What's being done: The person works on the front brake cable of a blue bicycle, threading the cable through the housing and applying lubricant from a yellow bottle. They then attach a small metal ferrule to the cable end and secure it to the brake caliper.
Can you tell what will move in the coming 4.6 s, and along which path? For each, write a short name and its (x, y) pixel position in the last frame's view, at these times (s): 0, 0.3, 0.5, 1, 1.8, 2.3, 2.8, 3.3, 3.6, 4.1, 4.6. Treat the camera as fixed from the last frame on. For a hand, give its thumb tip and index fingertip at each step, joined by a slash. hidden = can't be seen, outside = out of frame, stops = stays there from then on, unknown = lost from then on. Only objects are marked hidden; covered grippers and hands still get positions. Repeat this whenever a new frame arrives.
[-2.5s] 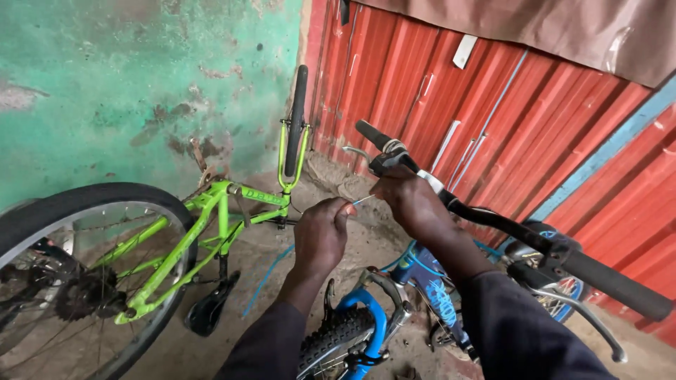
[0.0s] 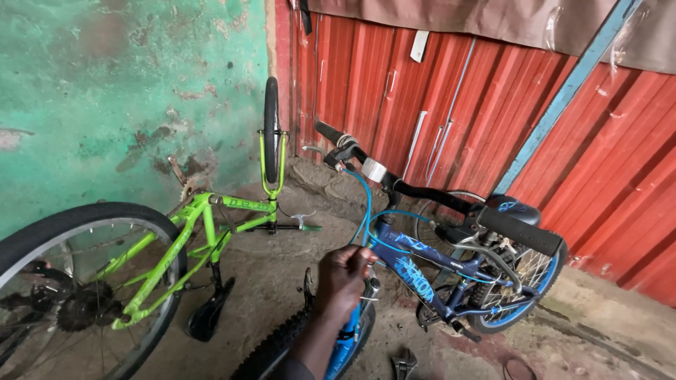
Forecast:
blue brake cable with inner wire: (369, 211) (367, 227) (373, 253) (367, 240) (386, 254) (413, 237) (395, 237) (427, 231) (429, 235) (423, 245) (411, 255)
curved metal cable guide tube: hidden hidden hidden hidden (338, 372) hidden hidden hidden hidden hidden (362, 376)
left hand: (366, 250)/(376, 263) (358, 274)/(357, 279) (365, 343)/(358, 345) (349, 317)/(340, 335) (326, 323)/(334, 317) (333, 356)/(351, 360) outside (344, 355)/(372, 367) (342, 345)/(382, 365) (345, 347)/(389, 368) (347, 348)/(387, 369)

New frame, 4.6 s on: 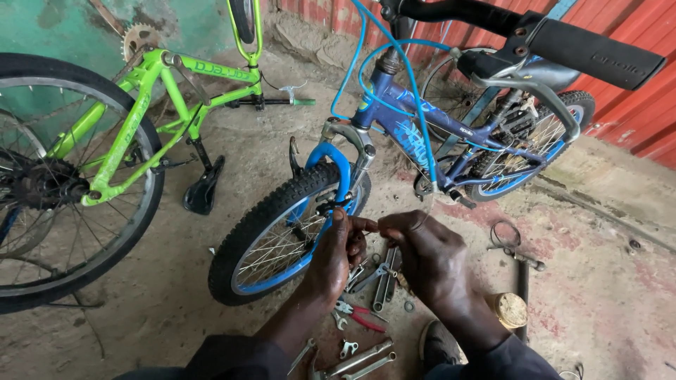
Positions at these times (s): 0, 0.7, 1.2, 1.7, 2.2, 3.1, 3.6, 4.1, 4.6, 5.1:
blue brake cable with inner wire: (414, 90) (442, 72) (434, 65) (437, 63) (432, 61) (434, 54) (432, 64) (439, 54) stops
curved metal cable guide tube: (350, 236) (350, 255) (353, 225) (355, 227) (358, 222) (357, 223) (353, 219) (358, 229) (365, 222) (369, 214)
left hand: (333, 210)/(377, 229) (350, 227)/(369, 235) (351, 220)/(353, 244) (351, 216)/(356, 245) (354, 218)/(357, 242) (352, 217)/(354, 242) (348, 215)/(352, 241) (342, 241)/(348, 200) (355, 218)/(372, 225) (382, 232)/(354, 182)
right hand: (383, 228)/(376, 229) (413, 202)/(396, 210) (402, 208)/(385, 216) (404, 203)/(388, 210) (395, 208)/(384, 217) (401, 203)/(387, 211) (389, 209)/(376, 218) (422, 188)/(406, 197) (406, 196)/(395, 205) (408, 191)/(396, 199)

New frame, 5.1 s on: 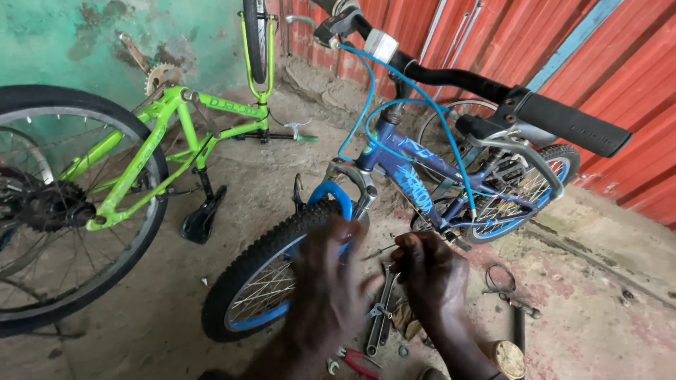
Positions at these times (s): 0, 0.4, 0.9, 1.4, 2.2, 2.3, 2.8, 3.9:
blue brake cable with inner wire: (439, 112) (440, 117) (441, 119) (436, 117) (431, 127) (432, 130) (439, 135) (453, 125)
curved metal cable guide tube: (372, 255) (380, 264) (379, 264) (370, 258) (358, 259) (360, 264) (360, 262) (347, 244)
left hand: (385, 275)/(360, 225) (370, 278)/(371, 282) (377, 266)/(377, 288) (364, 259)/(373, 286) (354, 259)/(359, 269) (356, 262)/(363, 275) (355, 263)/(366, 275) (343, 249)/(356, 265)
right hand: (410, 235)/(399, 243) (411, 234)/(398, 245) (405, 239)/(392, 252) (400, 241)/(385, 251) (389, 252)/(381, 270) (389, 252)/(382, 270) (391, 250)/(385, 265) (437, 230)/(421, 238)

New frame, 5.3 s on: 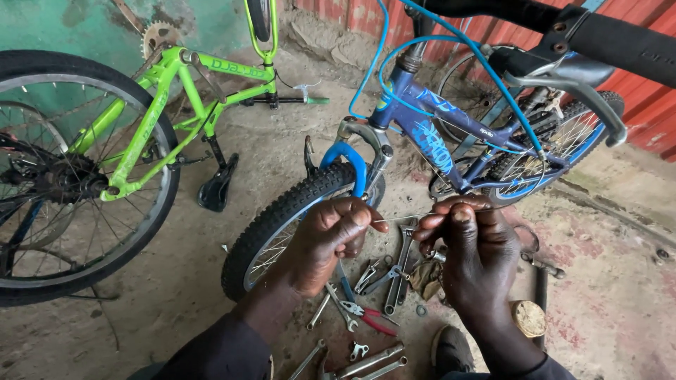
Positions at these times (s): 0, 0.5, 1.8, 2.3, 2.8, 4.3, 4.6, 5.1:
blue brake cable with inner wire: (494, 79) (469, 75) (406, 93) (407, 93) (406, 96) (406, 100) (405, 93) (416, 94)
curved metal cable guide tube: (375, 222) (364, 204) (378, 218) (376, 223) (375, 224) (374, 226) (377, 225) (371, 215)
left hand: (367, 217)/(380, 228) (370, 217)/(366, 210) (386, 221)/(393, 223) (391, 230)/(392, 236) (390, 232)/(390, 238) (380, 235)/(384, 234) (388, 232)/(388, 235) (384, 225)/(380, 220)
right hand: (463, 208)/(445, 216) (428, 217)/(406, 226) (408, 227)/(413, 220) (404, 227)/(408, 225) (400, 236)/(406, 229) (397, 229)/(397, 240) (415, 234)/(421, 247) (383, 240)/(389, 222)

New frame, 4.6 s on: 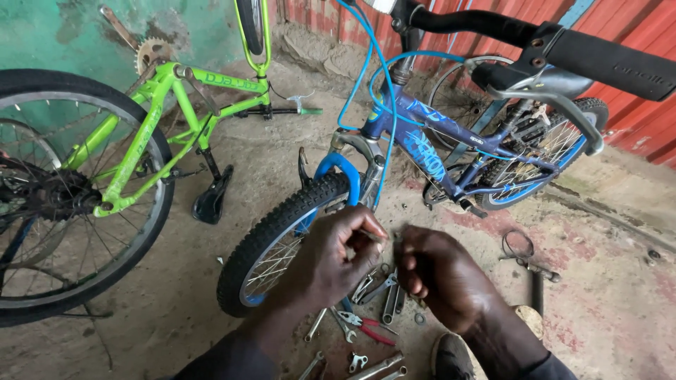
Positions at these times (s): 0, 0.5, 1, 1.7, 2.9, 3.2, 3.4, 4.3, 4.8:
blue brake cable with inner wire: (393, 106) (403, 107) (423, 110) (413, 111) (416, 109) (402, 108) (397, 109) (434, 115) (436, 117)
curved metal cable guide tube: (370, 235) (363, 225) (350, 216) (360, 223) (365, 214) (365, 210) (366, 209) (357, 212) (364, 217)
left hand: (381, 242)/(380, 245) (376, 235)/(372, 230) (365, 220)/(363, 218) (379, 230)/(377, 223) (376, 220)/(375, 215) (376, 212)/(377, 208) (375, 212)/(379, 206) (351, 199)/(357, 209) (356, 203)/(362, 216)
right hand: (408, 243)/(414, 256) (375, 250)/(381, 232) (372, 252)/(375, 241) (391, 241)/(388, 246) (403, 234)/(402, 240) (408, 235)/(404, 234) (404, 236)/(409, 246) (398, 244)/(405, 254) (393, 244)/(403, 257)

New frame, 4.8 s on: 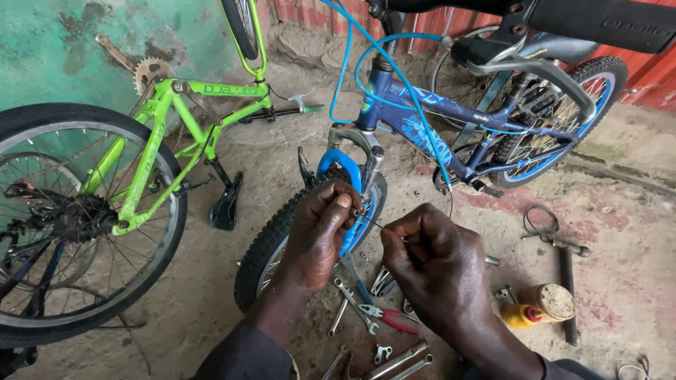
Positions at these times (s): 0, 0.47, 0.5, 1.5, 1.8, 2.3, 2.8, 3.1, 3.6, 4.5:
blue brake cable with inner wire: (415, 100) (416, 103) (416, 102) (422, 94) (419, 91) (404, 72) (396, 77) (400, 75) (391, 73) (377, 66)
curved metal cable guide tube: (356, 211) (359, 215) (359, 215) (363, 213) (367, 218) (353, 203) (358, 210) (370, 213) (365, 215) (355, 212)
left hand: (346, 198)/(354, 209) (352, 201)/(359, 215) (353, 201)/(360, 216) (354, 204)/(360, 211) (365, 214)/(366, 220) (348, 201)/(355, 208) (355, 205)/(351, 219) (367, 210)/(366, 221) (363, 210)/(359, 221) (350, 205)/(353, 217)
right hand: (386, 235)/(396, 248) (385, 236)/(394, 247) (385, 237)/(394, 247) (399, 220)/(397, 227) (390, 223)/(390, 229) (397, 210)/(399, 214) (388, 212)/(389, 217) (381, 216)/(385, 214) (376, 216)/(379, 216) (359, 212)/(353, 214)

